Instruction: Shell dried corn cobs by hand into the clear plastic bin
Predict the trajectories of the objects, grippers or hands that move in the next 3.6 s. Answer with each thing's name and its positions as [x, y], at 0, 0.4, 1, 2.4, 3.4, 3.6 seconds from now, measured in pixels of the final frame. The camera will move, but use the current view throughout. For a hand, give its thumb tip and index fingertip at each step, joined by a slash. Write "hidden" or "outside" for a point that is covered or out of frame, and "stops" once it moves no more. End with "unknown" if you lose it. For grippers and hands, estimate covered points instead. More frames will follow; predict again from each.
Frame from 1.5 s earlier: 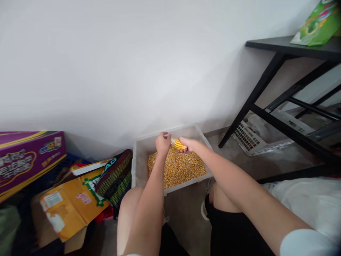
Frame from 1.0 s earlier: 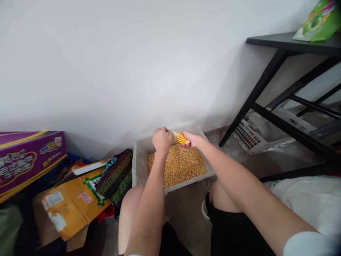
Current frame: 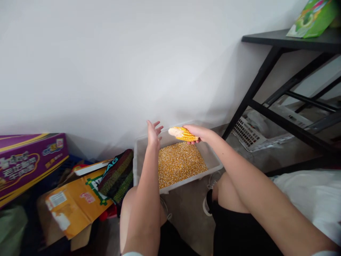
partly shelled yellow corn cob: [182, 134] [181, 136] [179, 142] [178, 139] [180, 146] [179, 147]
left hand: [147, 121]/[161, 121] [145, 122]/[157, 128] [173, 125]/[176, 135] [173, 127]/[173, 134] [175, 130]/[177, 136] [175, 131]/[179, 133]
right hand: [182, 128]/[182, 139] [181, 130]/[182, 141] [172, 131]/[174, 145] [174, 131]/[174, 141] [173, 131]/[174, 146] [174, 132]/[175, 149]

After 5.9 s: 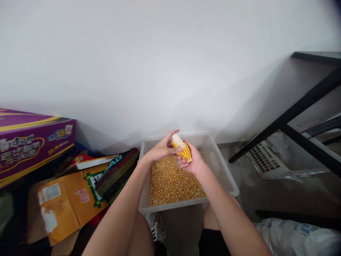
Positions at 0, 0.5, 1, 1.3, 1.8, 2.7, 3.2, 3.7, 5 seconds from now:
partly shelled yellow corn cob: [182, 148] [183, 148] [183, 149] [182, 148] [177, 157] [174, 155] [177, 153] [178, 152] [180, 150]
left hand: [182, 150]/[181, 132] [187, 149]/[183, 135] [185, 140]/[183, 136] [185, 141]/[182, 132] [177, 139]/[179, 144] [179, 138]/[180, 139] [179, 136]/[181, 135] [179, 135]/[182, 134] [178, 133]/[181, 133]
right hand: [182, 142]/[178, 150] [185, 143]/[181, 150] [185, 143]/[179, 151] [184, 142]/[178, 148] [179, 145]/[172, 155] [178, 153]/[176, 159] [180, 148]/[173, 153] [184, 146]/[174, 152] [186, 144]/[178, 146]

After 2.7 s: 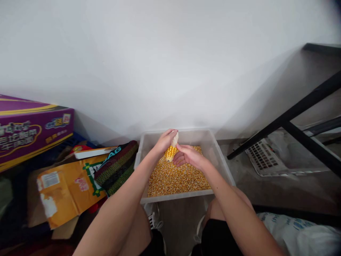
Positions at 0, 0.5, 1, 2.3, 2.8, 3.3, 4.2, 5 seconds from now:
partly shelled yellow corn cob: [172, 148] [175, 146] [176, 145] [179, 144] [184, 142] [186, 141] [193, 144] [194, 160]
left hand: [178, 131]/[179, 133] [179, 129]/[181, 129] [178, 128]/[181, 128] [178, 126]/[181, 127] [189, 137]/[189, 133] [184, 140]/[185, 136] [190, 138]/[188, 137] [198, 149]/[194, 160]
right hand: [176, 146]/[174, 152] [179, 142]/[172, 146] [183, 139]/[172, 146] [185, 138]/[177, 140] [190, 136]/[179, 140] [192, 135]/[182, 139] [200, 139]/[192, 142] [199, 144]/[189, 149]

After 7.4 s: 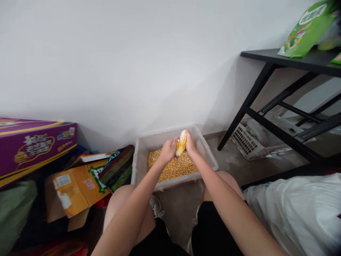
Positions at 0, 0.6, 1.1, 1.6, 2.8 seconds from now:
partly shelled yellow corn cob: [182, 144] [184, 142] [186, 136] [177, 137] [177, 138]
left hand: [178, 137]/[182, 143] [181, 137]/[185, 142] [189, 143]/[184, 133] [177, 132]/[177, 132] [182, 126]/[179, 128]
right hand: [188, 131]/[181, 140] [189, 130]/[183, 139] [196, 128]/[184, 134] [183, 134]/[182, 135] [183, 132]/[177, 137]

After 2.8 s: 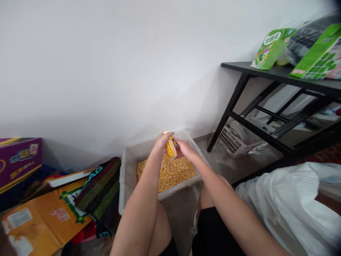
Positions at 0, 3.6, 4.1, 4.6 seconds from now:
partly shelled yellow corn cob: [170, 146] [159, 149] [164, 150] [162, 147]
left hand: [174, 133]/[171, 134] [160, 139]/[160, 140] [163, 138]/[162, 138] [164, 135]/[160, 136]
right hand: [176, 139]/[170, 145] [162, 150]/[164, 159] [168, 147]/[167, 154] [163, 148]/[162, 152]

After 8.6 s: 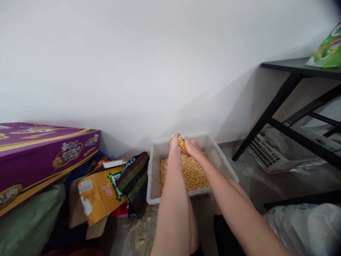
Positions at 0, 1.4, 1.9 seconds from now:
right hand: [185, 137]/[183, 144] [194, 134]/[189, 142] [189, 135]/[188, 149]

